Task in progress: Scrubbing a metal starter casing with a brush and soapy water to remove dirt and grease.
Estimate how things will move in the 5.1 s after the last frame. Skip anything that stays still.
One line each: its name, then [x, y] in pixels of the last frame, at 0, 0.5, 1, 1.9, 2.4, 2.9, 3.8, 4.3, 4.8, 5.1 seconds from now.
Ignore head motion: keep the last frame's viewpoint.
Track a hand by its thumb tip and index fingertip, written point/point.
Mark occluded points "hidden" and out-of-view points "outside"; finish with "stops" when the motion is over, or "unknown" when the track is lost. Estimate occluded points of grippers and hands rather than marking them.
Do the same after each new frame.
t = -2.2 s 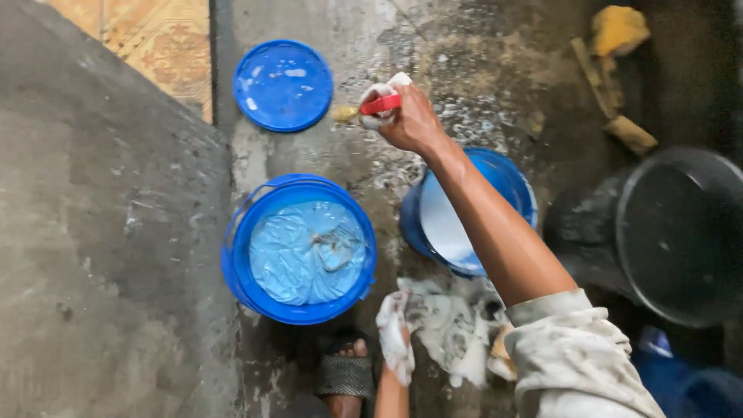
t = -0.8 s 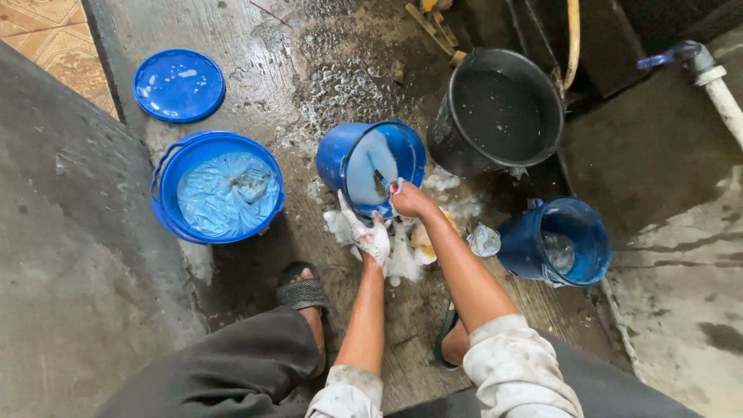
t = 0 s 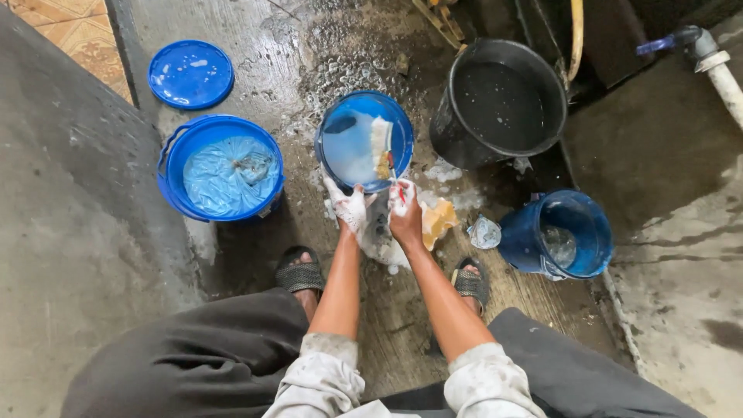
red-handled wire brush: [390, 165] [428, 212] [406, 245] [400, 244] [395, 264] [387, 245] [390, 243] [381, 260] [390, 228] [388, 232]
metal starter casing: [354, 218] [354, 218] [356, 225] [350, 224] [375, 248] [370, 251] [371, 235] [365, 237] [372, 239] [371, 234]
small blue bucket of soapy water: [366, 142] [342, 125] [347, 134] stops
left hand: [363, 178]/[330, 172] [335, 160]/[306, 165] [382, 243]/[364, 228] [345, 230]/[335, 223] [377, 247]/[376, 244] [365, 246]/[369, 245] [368, 236]/[376, 241] [374, 227]/[371, 232] [378, 241]/[373, 242] [376, 238]/[373, 239]
right hand: [392, 190]/[392, 185] [424, 233]/[413, 239] [404, 265]/[398, 271] [397, 267]/[397, 271] [395, 280]/[392, 291] [392, 270]/[390, 277] [389, 282]/[391, 283] [378, 282]/[375, 286] [386, 267]/[390, 266] [387, 268]/[391, 266]

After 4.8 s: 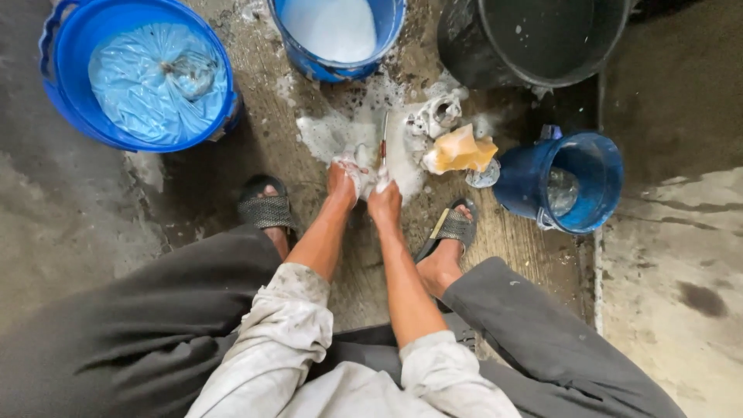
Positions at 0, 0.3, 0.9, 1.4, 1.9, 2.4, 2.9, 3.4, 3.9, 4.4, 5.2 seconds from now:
red-handled wire brush: [383, 149] [380, 154] [370, 196] [385, 153] [404, 128] [437, 158] [420, 163] [382, 181] [388, 163] [377, 198] [382, 192]
left hand: [366, 167]/[361, 166] [365, 163]/[361, 163] [365, 164]/[362, 170] [361, 165]/[359, 170] [367, 167]/[359, 167] [359, 144]/[356, 153] [374, 169]/[362, 150] [371, 170]/[363, 161] [361, 159]/[363, 161] [376, 172]/[361, 170] [367, 161]/[361, 165]
right hand: [373, 195]/[377, 193] [373, 197]/[378, 194] [366, 212]/[370, 210] [378, 196]/[380, 194] [401, 169]/[398, 175] [435, 183]/[418, 202] [420, 191]/[404, 206] [385, 199]/[367, 214] [382, 202]/[375, 205] [375, 213]/[367, 218] [379, 216]/[379, 215]

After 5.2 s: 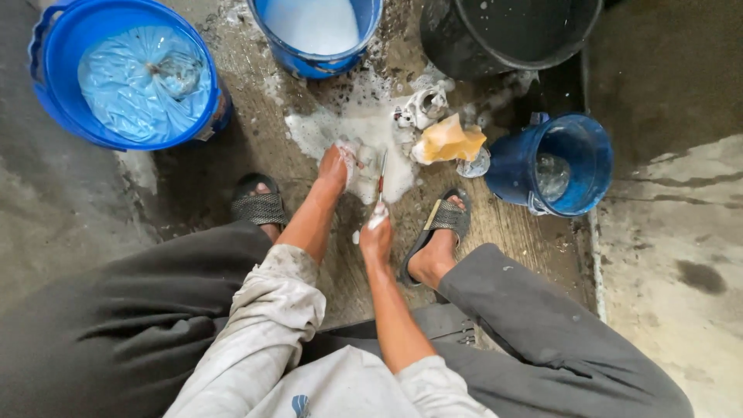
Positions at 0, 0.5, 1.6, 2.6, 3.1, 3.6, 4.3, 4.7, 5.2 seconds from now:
red-handled wire brush: [381, 185] [403, 186] [371, 194] [391, 135] [379, 187] [384, 167] [375, 181] [378, 184] [389, 172]
left hand: [362, 152]/[358, 157] [375, 172]/[359, 166] [367, 156]/[356, 156] [375, 162]/[363, 158] [367, 148]/[363, 152] stops
right hand: [378, 208]/[379, 208] [387, 216]/[394, 212] [366, 207]/[363, 208] [379, 182]/[379, 187] [375, 200]/[377, 206] [380, 196]/[377, 199] [374, 201]/[378, 200] [375, 202]/[376, 202] [381, 200]/[384, 198]

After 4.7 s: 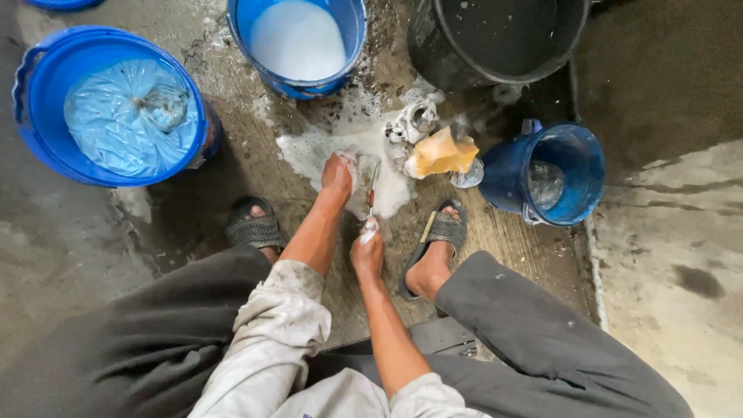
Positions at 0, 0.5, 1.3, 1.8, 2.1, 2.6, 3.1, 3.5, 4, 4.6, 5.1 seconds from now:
red-handled wire brush: [370, 197] [381, 185] [381, 178] [313, 10] [307, 56] [395, 146] [370, 186] [368, 192] [368, 163] [364, 190] [369, 201]
metal starter casing: [360, 168] [361, 173] [355, 162] [358, 173] [357, 179] [351, 177] [349, 174] [346, 171] [346, 180] [345, 170] [349, 171]
left hand: [354, 158]/[351, 162] [357, 161]/[351, 161] [355, 154]/[347, 153] [358, 177]/[353, 175] [355, 184]/[354, 180] [355, 180]/[344, 181] [336, 166]/[328, 158] [331, 160]/[341, 161] [342, 165]/[336, 160] [341, 165]/[340, 161] [330, 160]/[326, 157]
right hand: [368, 216]/[369, 216] [374, 213]/[377, 210] [387, 208]/[383, 208] [331, 47]/[341, 38] [330, 57]/[334, 59] [394, 188]/[400, 179] [365, 220]/[375, 202] [363, 220]/[375, 205] [358, 210]/[371, 186] [359, 219]/[367, 200] [367, 227]/[372, 206]

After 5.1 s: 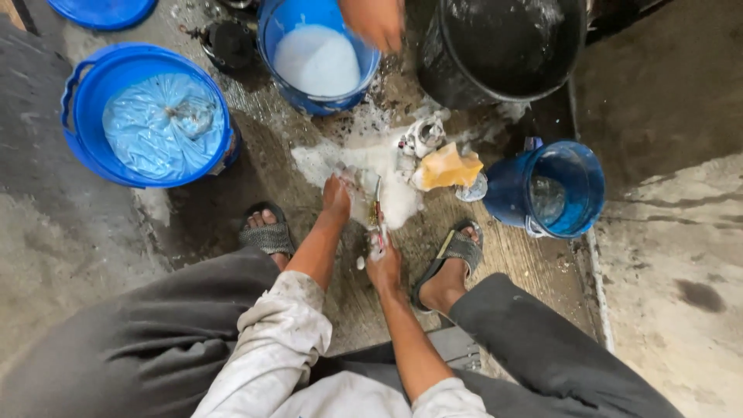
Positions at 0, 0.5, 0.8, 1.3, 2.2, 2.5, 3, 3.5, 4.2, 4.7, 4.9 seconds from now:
red-handled wire brush: [377, 211] [378, 194] [380, 213] [379, 208] [379, 186] [374, 219] [375, 187] [373, 169] [375, 211] [381, 205] [377, 163]
left hand: [339, 173]/[336, 171] [344, 171]/[342, 171] [344, 180]/[336, 174] [342, 185]/[336, 178] [343, 177]/[346, 180] [338, 177]/[338, 178] [349, 185]/[346, 181] [355, 188]/[343, 175] [348, 188]/[335, 178] [342, 180]/[336, 172] [349, 180]/[344, 174]
right hand: [376, 236]/[380, 216] [377, 224]/[381, 210] [378, 235]/[380, 221] [382, 229]/[380, 221] [377, 221]/[379, 211] [374, 240]/[377, 232] [376, 216]/[380, 199] [375, 209]/[377, 191] [372, 229]/[375, 216] [380, 233]/[382, 218] [376, 204]/[379, 188]

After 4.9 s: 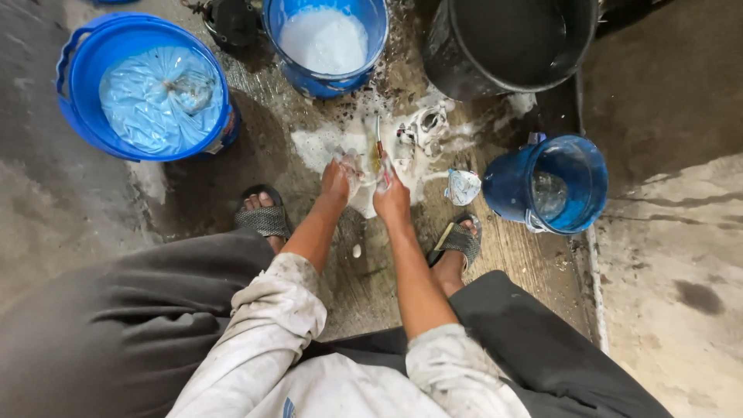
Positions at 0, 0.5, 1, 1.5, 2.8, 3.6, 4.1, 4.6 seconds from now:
red-handled wire brush: [381, 151] [415, 184] [395, 188] [374, 166] [376, 185] [366, 164] [374, 171] [381, 189]
left hand: [352, 168]/[347, 162] [366, 167]/[345, 161] [350, 170]/[350, 168] [356, 161]/[349, 163] [328, 151]/[348, 158] [326, 150]/[344, 156] [324, 147]/[342, 152] [337, 152]/[341, 156]
right hand: [378, 192]/[382, 177] [404, 206]/[414, 190] [390, 209]/[398, 198] [380, 201]/[383, 183] [384, 211]/[382, 194] [376, 202]/[374, 175] [377, 194]/[377, 177] [387, 205]/[390, 192]

